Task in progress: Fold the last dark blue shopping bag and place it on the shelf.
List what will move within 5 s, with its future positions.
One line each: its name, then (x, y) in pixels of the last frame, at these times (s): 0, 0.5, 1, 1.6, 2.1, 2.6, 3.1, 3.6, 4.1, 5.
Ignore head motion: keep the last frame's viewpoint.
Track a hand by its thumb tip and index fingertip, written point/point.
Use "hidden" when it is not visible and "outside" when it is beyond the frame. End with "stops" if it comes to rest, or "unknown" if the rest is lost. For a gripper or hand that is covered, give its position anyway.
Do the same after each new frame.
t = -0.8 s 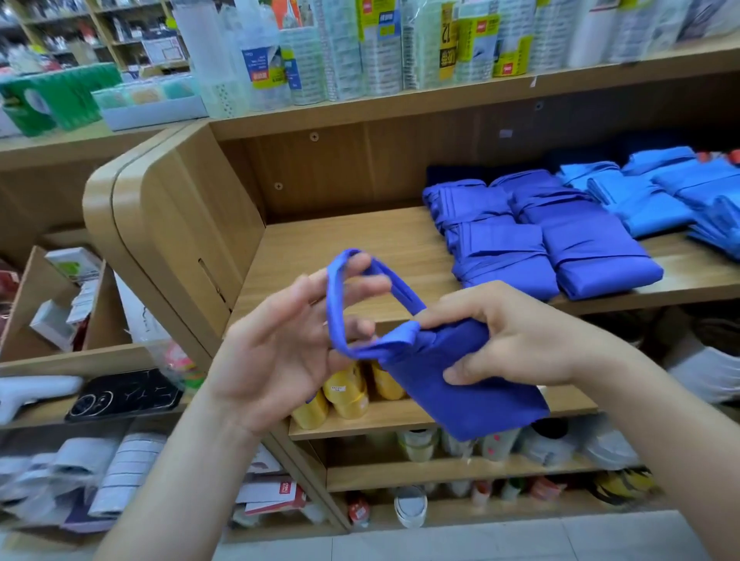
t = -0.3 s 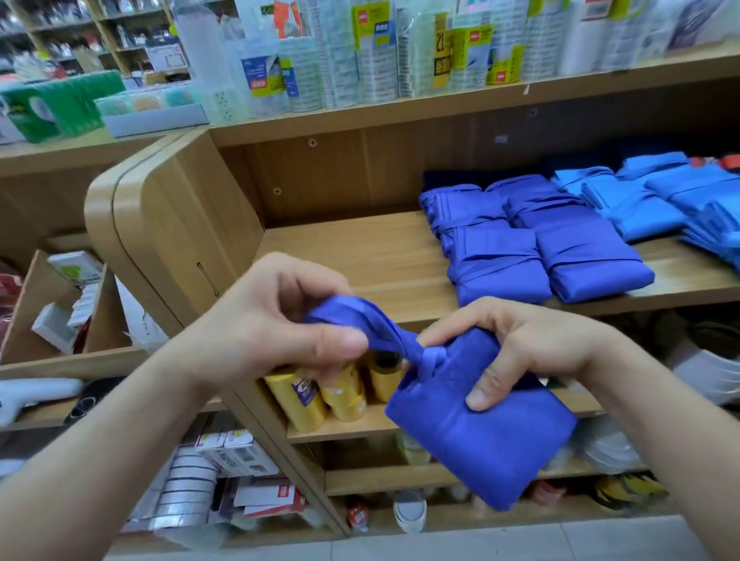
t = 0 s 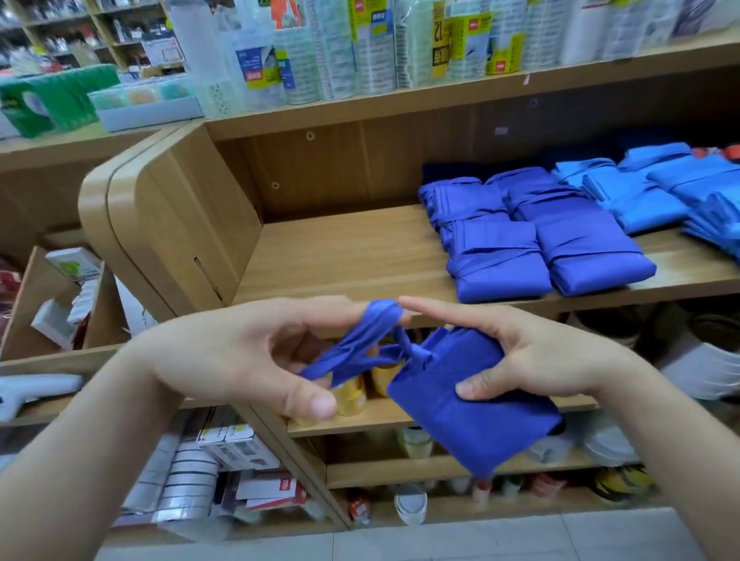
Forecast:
dark blue fabric shopping bag: (472, 399) (448, 357) (447, 347) (464, 384) (460, 352) (444, 317) (441, 282) (435, 260) (425, 296) (417, 315)
left hand: (342, 415)/(400, 333) (333, 369)/(387, 320) (386, 321)/(414, 301) (398, 364)/(385, 325) (463, 417)/(413, 369) (429, 325)/(402, 353) (397, 310)/(391, 324) (415, 330)/(416, 327) (455, 337)/(431, 288) (398, 258)/(395, 262)
right hand: (456, 391)/(400, 304) (450, 371)/(423, 344) (430, 360)/(430, 313) (444, 358)/(456, 326) (456, 312)/(451, 284) (437, 268)/(460, 257) (406, 276)/(468, 241) (463, 234)/(487, 203) (471, 231)/(453, 280) (445, 301)/(447, 271)

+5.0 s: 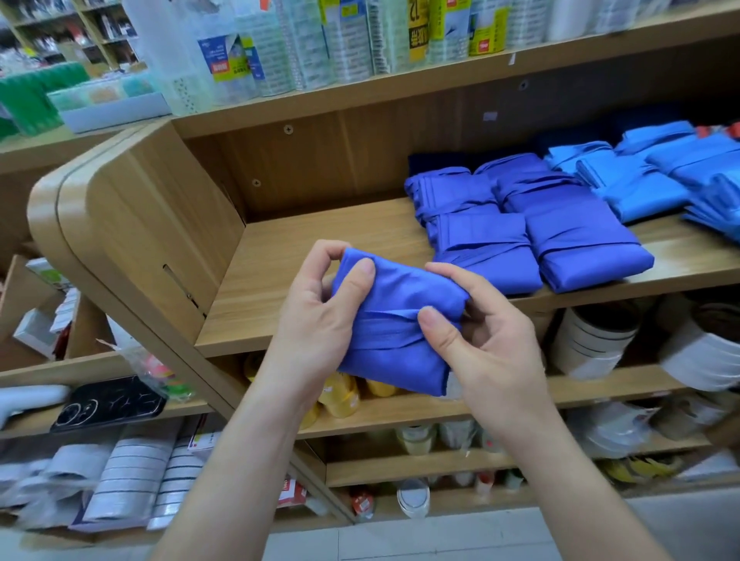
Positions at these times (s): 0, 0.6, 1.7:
dark blue fabric shopping bag: (393, 322) (427, 324) (367, 201)
left hand: (372, 260)/(368, 265) (395, 270)/(412, 258) (357, 214)/(325, 175)
right hand: (421, 307)/(424, 273) (470, 265)/(449, 267) (460, 296)/(467, 242)

